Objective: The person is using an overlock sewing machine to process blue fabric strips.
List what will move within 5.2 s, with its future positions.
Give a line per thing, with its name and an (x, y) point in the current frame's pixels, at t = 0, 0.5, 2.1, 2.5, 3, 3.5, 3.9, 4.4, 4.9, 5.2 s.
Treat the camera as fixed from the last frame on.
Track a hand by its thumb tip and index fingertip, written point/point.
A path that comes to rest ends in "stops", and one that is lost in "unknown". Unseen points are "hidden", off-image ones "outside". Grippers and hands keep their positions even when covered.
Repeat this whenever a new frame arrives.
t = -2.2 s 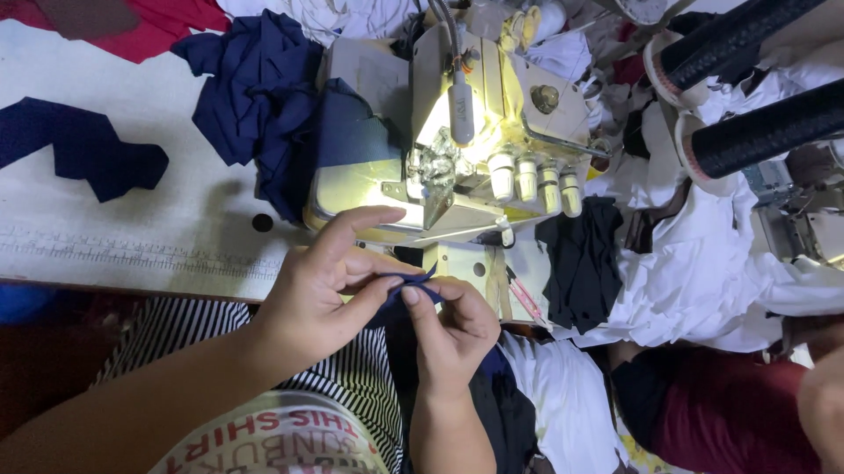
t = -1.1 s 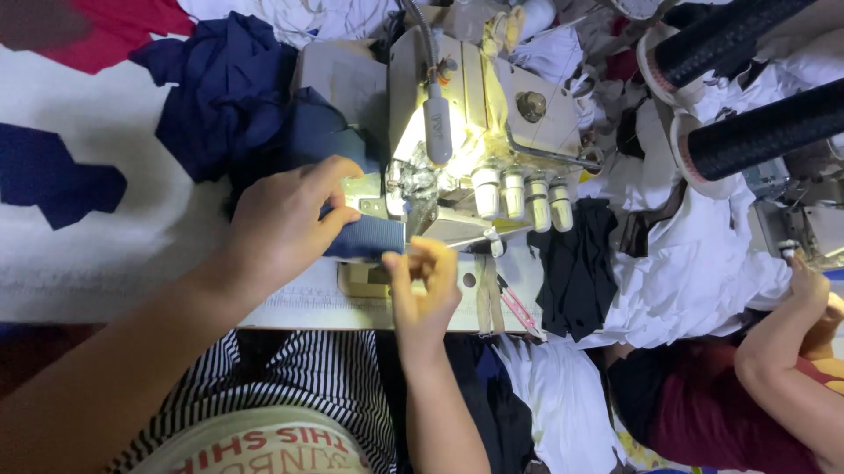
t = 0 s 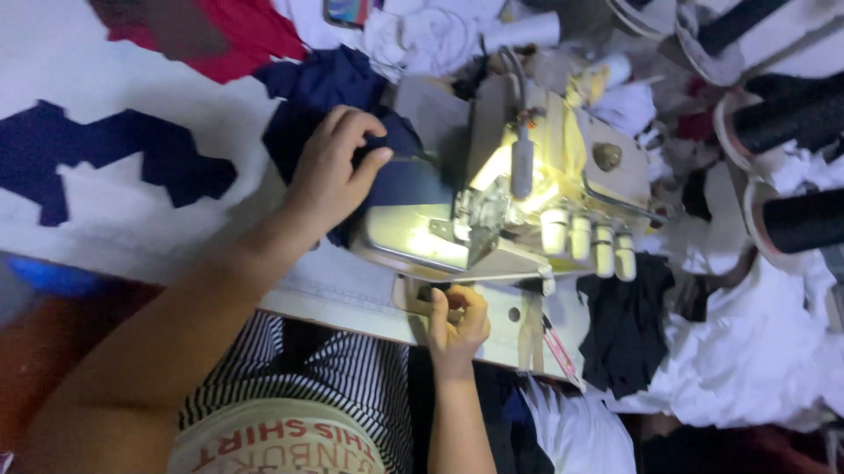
navy fabric strip: (169, 158) (176, 157) (255, 205) (382, 353) (419, 340) (422, 324) (413, 287) (431, 250) (429, 239) (423, 210)
left hand: (380, 143)/(375, 134) (135, 110)/(145, 109) (190, 104)/(197, 46) (407, 304)/(404, 255) (411, 333)/(437, 287) (413, 333)/(431, 267) (409, 265)/(412, 224) (420, 218)/(415, 206) (420, 203)/(413, 195) (421, 180)/(413, 172)
right hand: (437, 292)/(456, 290) (423, 290)/(426, 307) (392, 362)/(410, 326) (409, 433)/(396, 415) (435, 344)/(443, 344) (432, 323)/(456, 310) (458, 280)/(469, 277) (428, 289)/(448, 265) (434, 279)/(458, 251) (434, 286)/(474, 260)

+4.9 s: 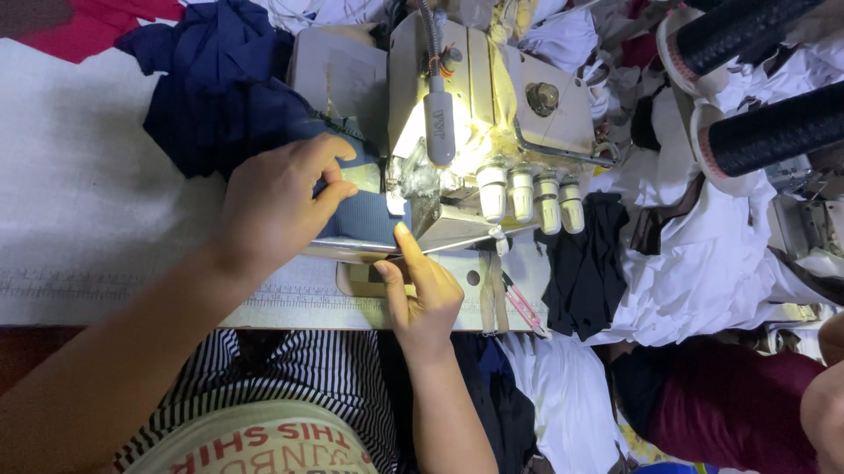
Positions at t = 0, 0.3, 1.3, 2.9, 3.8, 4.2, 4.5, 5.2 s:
navy fabric strip: (365, 220) (356, 186) (333, 151) stops
navy fabric strip: hidden hidden (21, 251) (72, 301) (325, 370) (294, 370) (334, 314) (376, 220)
left hand: (351, 179)/(341, 171) (349, 152)/(336, 144) (111, 162)/(113, 163) (86, 95)/(69, 100) (337, 326)/(352, 252) (340, 329)/(345, 249) (346, 283)/(345, 224) (366, 191)/(349, 190)
right hand: (381, 262)/(402, 227) (385, 266)/(423, 232) (317, 295)/(322, 279) (324, 381)/(319, 353) (373, 322)/(387, 319) (360, 314)/(374, 288) (386, 272)/(400, 271) (384, 267)/(400, 237)

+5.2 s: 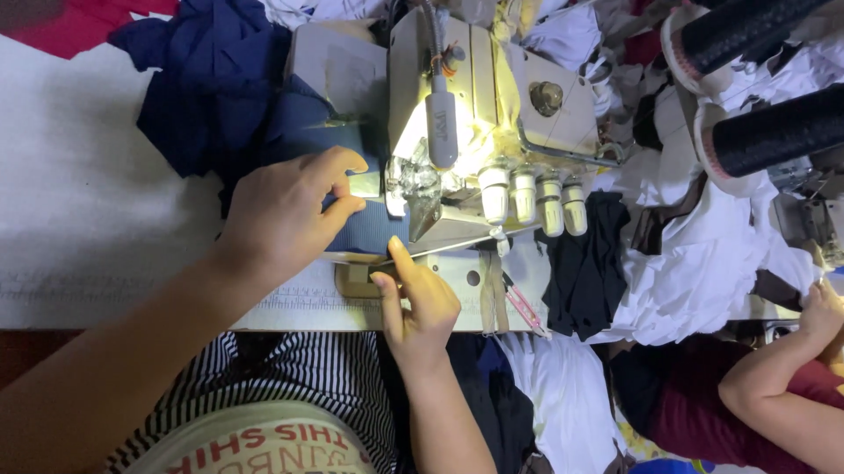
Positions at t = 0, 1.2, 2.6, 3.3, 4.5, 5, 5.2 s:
navy fabric strip: (367, 230) (348, 142) hidden hidden hidden hidden hidden
chain of sewn navy strips: (211, 86) (211, 86) (187, 149) (172, 155) (172, 155) (166, 160) (195, 151)
pink thread snips: (522, 307) (523, 281) (235, 375) (151, 368) (156, 392) (179, 350) (207, 349)
bundle of navy fabric bands: hidden hidden (47, 326) (31, 395) (71, 419) (67, 417) (103, 407)
left hand: (360, 195)/(341, 195) (323, 134)/(363, 115) (81, 320)/(72, 309) (35, 373)/(29, 354) (72, 401)/(82, 394) (49, 398)/(66, 391) (75, 373)/(109, 378)
right hand: (378, 273)/(394, 242) (529, 306)/(530, 290) (233, 358)/(215, 361) (111, 357)/(135, 372) (142, 397)/(137, 396) (124, 375)/(155, 315) (203, 349)/(209, 333)

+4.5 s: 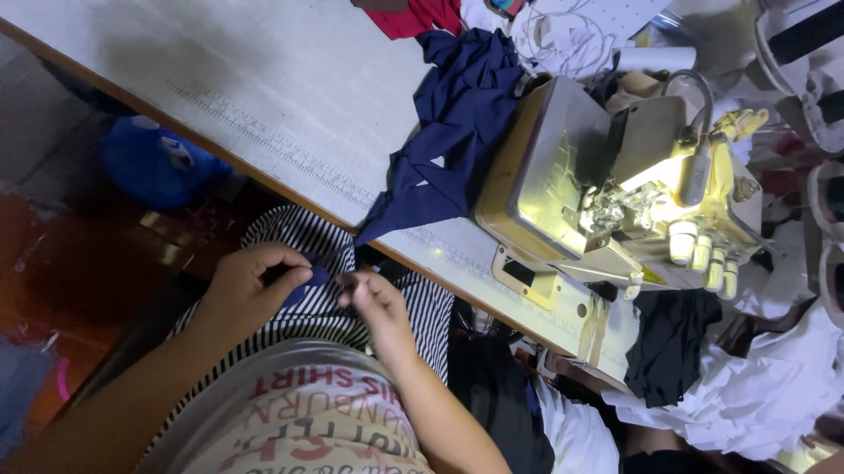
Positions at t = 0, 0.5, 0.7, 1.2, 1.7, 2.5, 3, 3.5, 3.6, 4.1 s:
pink thread snips: (351, 287) (390, 262) (383, 273) (369, 307) (392, 250) (375, 286) (409, 241) (372, 313) (380, 288) (425, 237)
bundle of navy fabric bands: (301, 279) (288, 278) (300, 283) (327, 279) (311, 283) (331, 277) (311, 281) (340, 272) (338, 277) (315, 284)
left hand: (309, 266)/(311, 265) (284, 258)/(294, 259) (293, 250)/(313, 264) (349, 267)/(348, 266) (311, 266)/(308, 256) (340, 269)/(345, 260) (306, 269)/(317, 245) (358, 266)/(356, 265) (345, 271)/(341, 269) (311, 274)/(321, 279)
right hand: (349, 285)/(340, 284) (355, 262)/(387, 230) (386, 271)/(392, 261) (350, 302)/(348, 299) (366, 252)/(391, 229) (373, 273)/(357, 277) (376, 243)/(415, 209) (347, 310)/(356, 304) (373, 275)/(359, 283) (381, 257)/(414, 226)

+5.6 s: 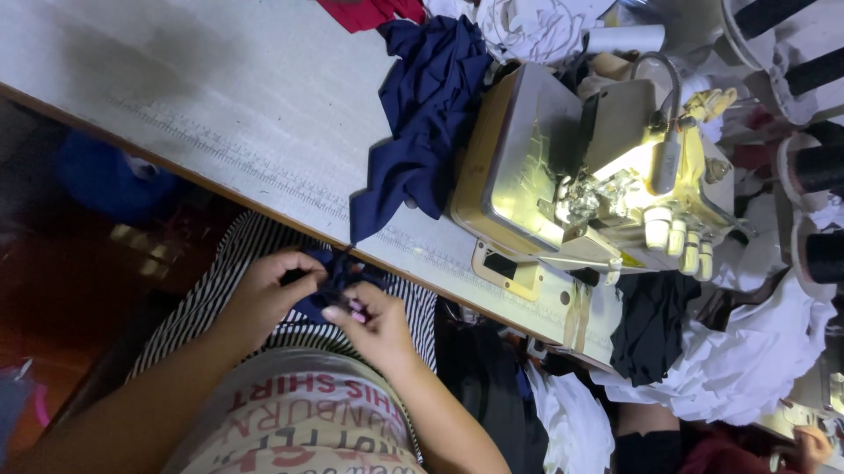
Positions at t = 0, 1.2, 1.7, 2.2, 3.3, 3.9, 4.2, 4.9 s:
pink thread snips: (355, 311) (361, 282) (354, 295) (361, 289) (356, 321) (402, 244) (345, 318) (405, 254)
bundle of navy fabric bands: (316, 287) (287, 287) (311, 284) (291, 288) (303, 294) (291, 302) (314, 300) (292, 299)
left hand: (323, 279)/(330, 273) (283, 268)/(296, 258) (324, 289)/(314, 275) (301, 287)/(291, 290) (322, 274)/(315, 274) (284, 293)/(299, 287) (325, 268)/(329, 280) (289, 288)/(296, 272)
right hand: (335, 310)/(340, 305) (336, 273)/(346, 266) (352, 289)/(339, 292) (351, 274)/(340, 292) (337, 313)/(337, 310) (359, 269)/(400, 221) (342, 314)/(340, 308) (363, 267)/(402, 228)

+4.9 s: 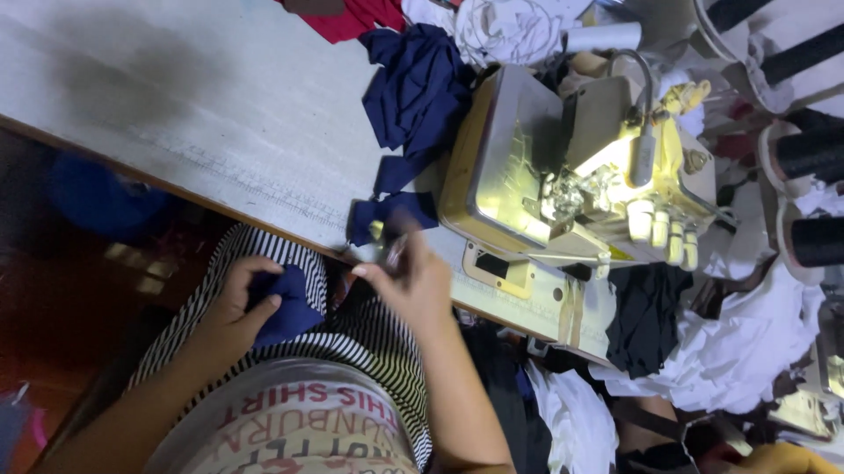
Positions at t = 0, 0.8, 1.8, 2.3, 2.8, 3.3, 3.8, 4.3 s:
chain of sewn navy strips: (411, 112) (412, 110) (412, 110) (412, 110) (408, 120) (399, 114) (403, 110) (399, 129)
pink thread snips: (393, 255) (341, 279) (622, 323) (727, 340) (424, 311) (339, 285) (356, 263) (343, 313)
bundle of navy fabric bands: (283, 305) (298, 304) (665, 342) (647, 307) stops
navy fabric strip: hidden hidden hidden (370, 218) (352, 250) (304, 283) (256, 253) (282, 307)
left hand: (279, 294)/(286, 279) (314, 297)/(312, 293) (453, 332)/(467, 306) (335, 205)/(334, 201) (344, 260)/(341, 248) (297, 286)/(301, 287) (259, 265)/(263, 253) (265, 309)/(287, 287)
right hand: (351, 270)/(389, 230) (344, 266)/(329, 286) (674, 327)/(694, 315) (716, 327)/(729, 320) (423, 309)/(407, 290) (336, 261)/(320, 281) (370, 268)/(367, 245) (338, 301)/(335, 321)

